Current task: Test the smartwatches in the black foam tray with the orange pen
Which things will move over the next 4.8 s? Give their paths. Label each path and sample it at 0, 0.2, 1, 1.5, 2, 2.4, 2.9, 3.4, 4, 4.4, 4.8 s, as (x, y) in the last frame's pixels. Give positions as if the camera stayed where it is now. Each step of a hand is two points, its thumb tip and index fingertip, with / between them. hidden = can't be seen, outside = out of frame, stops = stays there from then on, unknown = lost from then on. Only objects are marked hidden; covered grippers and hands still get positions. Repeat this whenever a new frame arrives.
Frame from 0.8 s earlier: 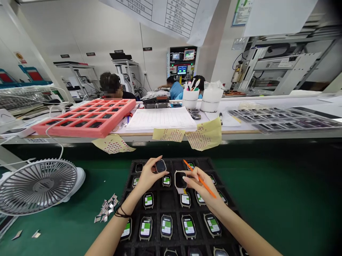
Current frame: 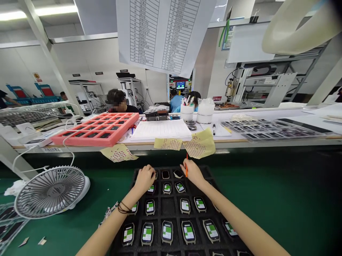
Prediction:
orange pen: (187, 166) (191, 167) (194, 171) (196, 174) (196, 177) stops
smartwatch: hidden hidden (140, 189) (154, 170) (165, 177) (167, 177) (168, 178) (167, 178) (168, 177) stops
smartwatch: (188, 173) (189, 173) (186, 173) (186, 177) (185, 181) (187, 183) (184, 183) (187, 182) (184, 182) (183, 181) (186, 182)
left hand: (153, 174)/(154, 174) (142, 182)/(140, 182) (143, 196)/(141, 186) (159, 176)/(155, 165) (165, 171)/(167, 171) (169, 175)/(169, 172) (169, 175)/(169, 172) (165, 172)/(169, 172) (172, 181)/(169, 172) (173, 182)/(170, 173) (170, 177)/(170, 173)
right hand: (182, 167)/(184, 168) (185, 168)/(186, 167) (185, 167)/(182, 169) (187, 177)/(183, 171) (186, 182)/(182, 175) (187, 175)/(182, 177) (186, 179)/(181, 176) (188, 177)/(183, 176) (186, 181)/(182, 177) (184, 186)/(182, 177) (185, 181)/(183, 177)

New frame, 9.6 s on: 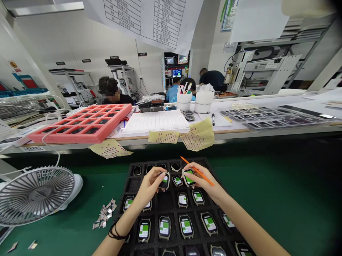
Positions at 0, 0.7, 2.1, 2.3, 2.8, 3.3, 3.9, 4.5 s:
orange pen: (197, 171) (192, 177) (189, 190) (190, 183) (196, 191) (191, 185) (221, 198) (221, 199)
smartwatch: (164, 181) (173, 189) (172, 190) (173, 193) (175, 195) (175, 194) (172, 190) (172, 190)
smartwatch: (189, 178) (181, 184) (178, 186) (180, 190) (181, 193) (181, 193) (179, 187) (179, 188)
left hand: (165, 173)/(166, 173) (175, 196)/(172, 180) (168, 193)/(178, 179) (170, 196)/(179, 181) (174, 199)/(182, 182) (173, 198)/(181, 182) (172, 197)/(176, 178) (169, 196)/(176, 178)
right hand: (184, 173)/(184, 172) (182, 178)/(176, 175) (177, 191)/(172, 174) (179, 192)/(170, 176) (181, 196)/(172, 183) (183, 191)/(174, 173) (208, 187)/(190, 199) (207, 186)/(192, 200)

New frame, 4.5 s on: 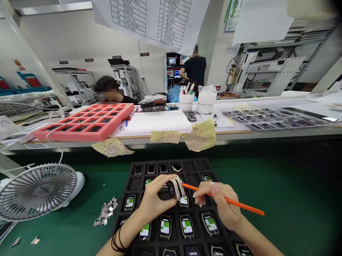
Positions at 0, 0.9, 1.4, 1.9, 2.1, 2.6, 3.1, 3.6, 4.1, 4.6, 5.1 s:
orange pen: (223, 198) (217, 198) (196, 187) (199, 185) (202, 181) (202, 178) (208, 161) (207, 165) (184, 177) (228, 192) outside
smartwatch: (174, 189) (174, 189) (176, 190) (180, 188) (175, 185) (171, 182) (135, 181) (132, 183) (135, 185) hidden hidden
smartwatch: (180, 187) (181, 187) (184, 187) (187, 185) (187, 183) (186, 178) (201, 165) (202, 166) stops
left hand: (171, 195)/(178, 177) (172, 196)/(179, 178) (176, 196)/(180, 177) (181, 199)/(179, 179) (178, 193)/(174, 177) (175, 189)/(169, 174) (138, 185)/(133, 177) (132, 187)/(131, 176) (135, 181)/(138, 174) (145, 198)/(147, 189) (158, 211)/(156, 195)
right hand: (210, 185)/(193, 199) (205, 186)/(191, 204) (179, 192)/(194, 189) (184, 186)/(197, 187) (188, 179)/(199, 185) (189, 173)/(199, 180) (198, 159)/(207, 163) (202, 166)/(206, 168) (178, 178)/(180, 181) (215, 192)/(219, 197) (308, 247)/(295, 247)

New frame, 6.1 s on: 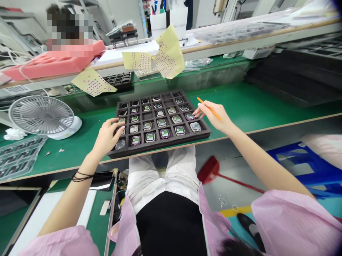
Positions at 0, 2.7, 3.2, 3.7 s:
orange pen: (209, 109) (196, 161) (187, 154) (187, 154)
right hand: (199, 105)/(196, 115) (189, 157)/(190, 155) (177, 149)/(178, 148) (177, 149)/(178, 147)

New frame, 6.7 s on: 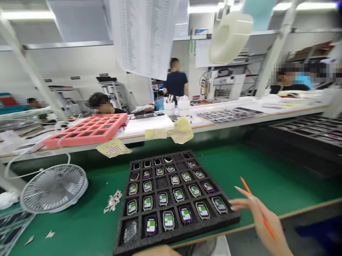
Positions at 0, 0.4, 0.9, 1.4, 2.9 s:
orange pen: (258, 208) (173, 162) (162, 166) (159, 166) (178, 155)
smartwatch: (147, 174) (147, 174) (148, 173) (150, 172) (161, 160)
smartwatch: (159, 171) (159, 171) (159, 171) (156, 170) (171, 160)
left hand: (174, 246)/(180, 249) (142, 173)/(145, 172) (150, 172)/(149, 169) (150, 180)/(152, 170) (163, 157)/(163, 156)
right hand: (247, 199)/(234, 192) (170, 164)/(167, 165) (159, 168)/(158, 168) (156, 166)/(155, 169) (171, 156)/(169, 158)

